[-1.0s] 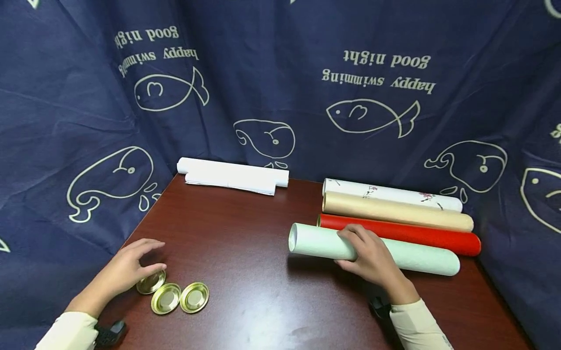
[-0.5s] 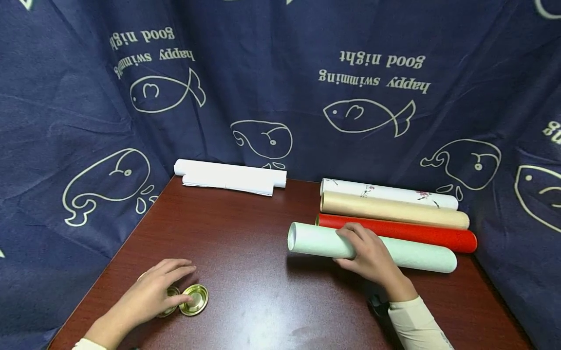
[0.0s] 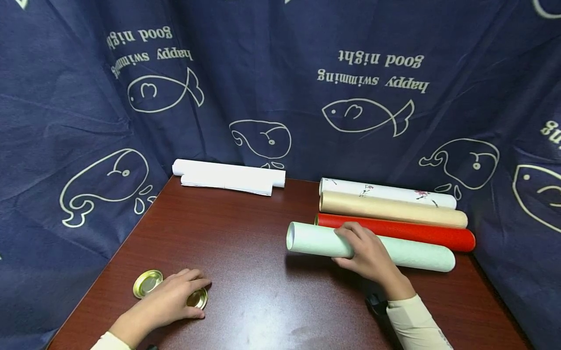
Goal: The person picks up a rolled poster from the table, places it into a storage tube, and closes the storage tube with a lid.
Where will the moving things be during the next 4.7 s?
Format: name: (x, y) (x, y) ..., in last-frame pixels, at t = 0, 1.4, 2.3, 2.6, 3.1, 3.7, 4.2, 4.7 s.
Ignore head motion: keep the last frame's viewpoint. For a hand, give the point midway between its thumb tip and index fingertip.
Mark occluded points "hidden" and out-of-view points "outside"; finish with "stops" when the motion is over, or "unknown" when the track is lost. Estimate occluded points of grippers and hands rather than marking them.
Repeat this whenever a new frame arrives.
mint green storage tube: (372, 248) (371, 248) (370, 250) (372, 251) (398, 254) (399, 249) (400, 253) (402, 253)
gold metal lid: (195, 299) (272, 232) (287, 239) (288, 241) (312, 241) (315, 236) (315, 241) (315, 241)
left hand: (213, 299) (279, 233) (296, 238) (297, 240) (270, 241) (246, 234) (248, 241) (244, 239)
right hand: (341, 246) (341, 245) (337, 249) (337, 250) (358, 249) (371, 243) (380, 252) (381, 251)

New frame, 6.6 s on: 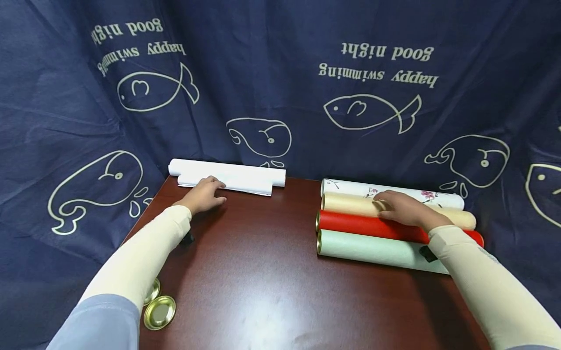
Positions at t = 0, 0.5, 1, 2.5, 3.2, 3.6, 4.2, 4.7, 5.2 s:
cream yellow storage tube: (398, 211) (398, 210) (397, 207) (419, 237) (395, 265) (392, 259) (389, 250) (381, 245) (376, 246)
rolled white poster: (224, 184) (225, 184) (224, 187) (200, 200) (210, 214) (221, 218) (230, 227) (234, 232) (236, 237)
left hand: (229, 193) (233, 189) (233, 189) (217, 199) (223, 211) (233, 217) (241, 226) (245, 231) (251, 236)
right hand: (381, 209) (376, 208) (372, 207) (384, 226) (365, 255) (361, 251) (360, 246) (357, 245) (355, 246)

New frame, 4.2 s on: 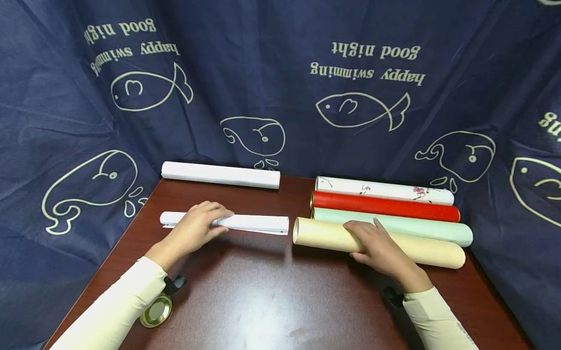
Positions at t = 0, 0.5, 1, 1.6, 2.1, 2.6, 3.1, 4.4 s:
cream yellow storage tube: (380, 243) (372, 238) (368, 239) stops
rolled white poster: (224, 223) (228, 227) (232, 231) (250, 230) (262, 232) (273, 232) (277, 233) (281, 238)
left hand: (235, 223) (240, 228) (246, 233) (265, 233) (277, 234) (290, 233) (283, 236) (283, 239)
right hand: (353, 241) (350, 240) (348, 241) (345, 242) (343, 241) (342, 241) (345, 240) (341, 244)

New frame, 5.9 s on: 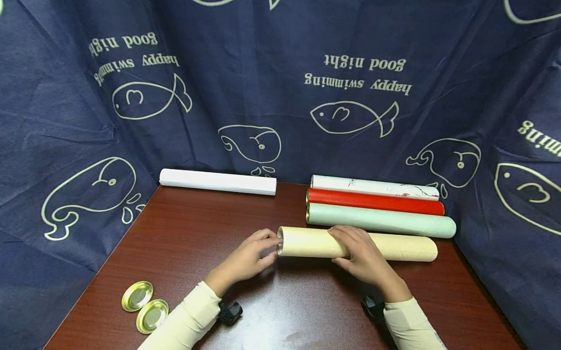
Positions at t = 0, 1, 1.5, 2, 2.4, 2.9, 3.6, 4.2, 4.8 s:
cream yellow storage tube: (358, 245) (358, 245) (360, 245) (360, 245) (359, 246) (359, 247) (360, 247) (359, 251) (382, 245)
gold metal lid: (153, 316) (153, 316) (153, 316) (155, 315) (181, 273) (259, 240) (279, 242) (279, 248) (303, 240)
left hand: (285, 248) (186, 283) (174, 311) (169, 320) (194, 276) (266, 241) (287, 244) (288, 250) (273, 247)
right hand: (337, 248) (337, 248) (338, 247) (338, 247) (337, 247) (337, 250) (338, 250) (336, 253) (356, 246)

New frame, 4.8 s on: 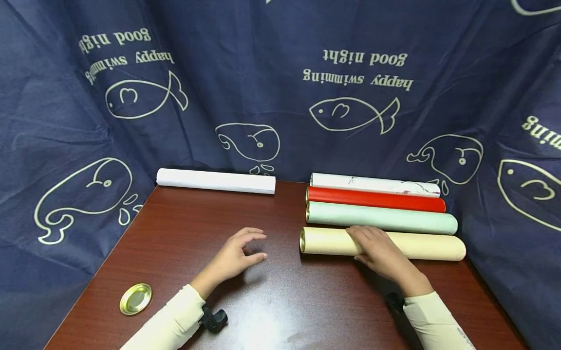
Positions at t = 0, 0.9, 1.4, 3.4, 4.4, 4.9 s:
rolled white poster: (216, 181) (216, 181) (216, 181) (212, 187) (212, 192) (213, 196)
gold metal lid: (302, 240) (309, 230) stops
left hand: (272, 247) (248, 248) (226, 237) (227, 188) (229, 194) (232, 197)
right hand: (357, 245) (365, 236) (381, 227) unknown

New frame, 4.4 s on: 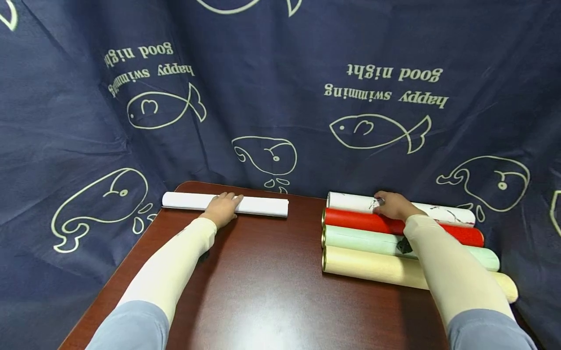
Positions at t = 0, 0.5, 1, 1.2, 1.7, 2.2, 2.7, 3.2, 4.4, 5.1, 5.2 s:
white floral storage tube: (401, 209) (400, 210) (400, 211) (400, 211) (399, 210) (405, 204) (411, 196) (432, 259) (409, 285) (400, 282) (398, 283)
rolled white poster: (225, 204) (227, 209) (222, 219) (223, 223) (222, 229) (220, 231) (218, 231) (208, 237) (214, 252) (231, 261) (226, 260)
left hand: (243, 206) (246, 209) (243, 220) (242, 223) (241, 229) (238, 232) (238, 231) (230, 238) (234, 255) (251, 265) (253, 267)

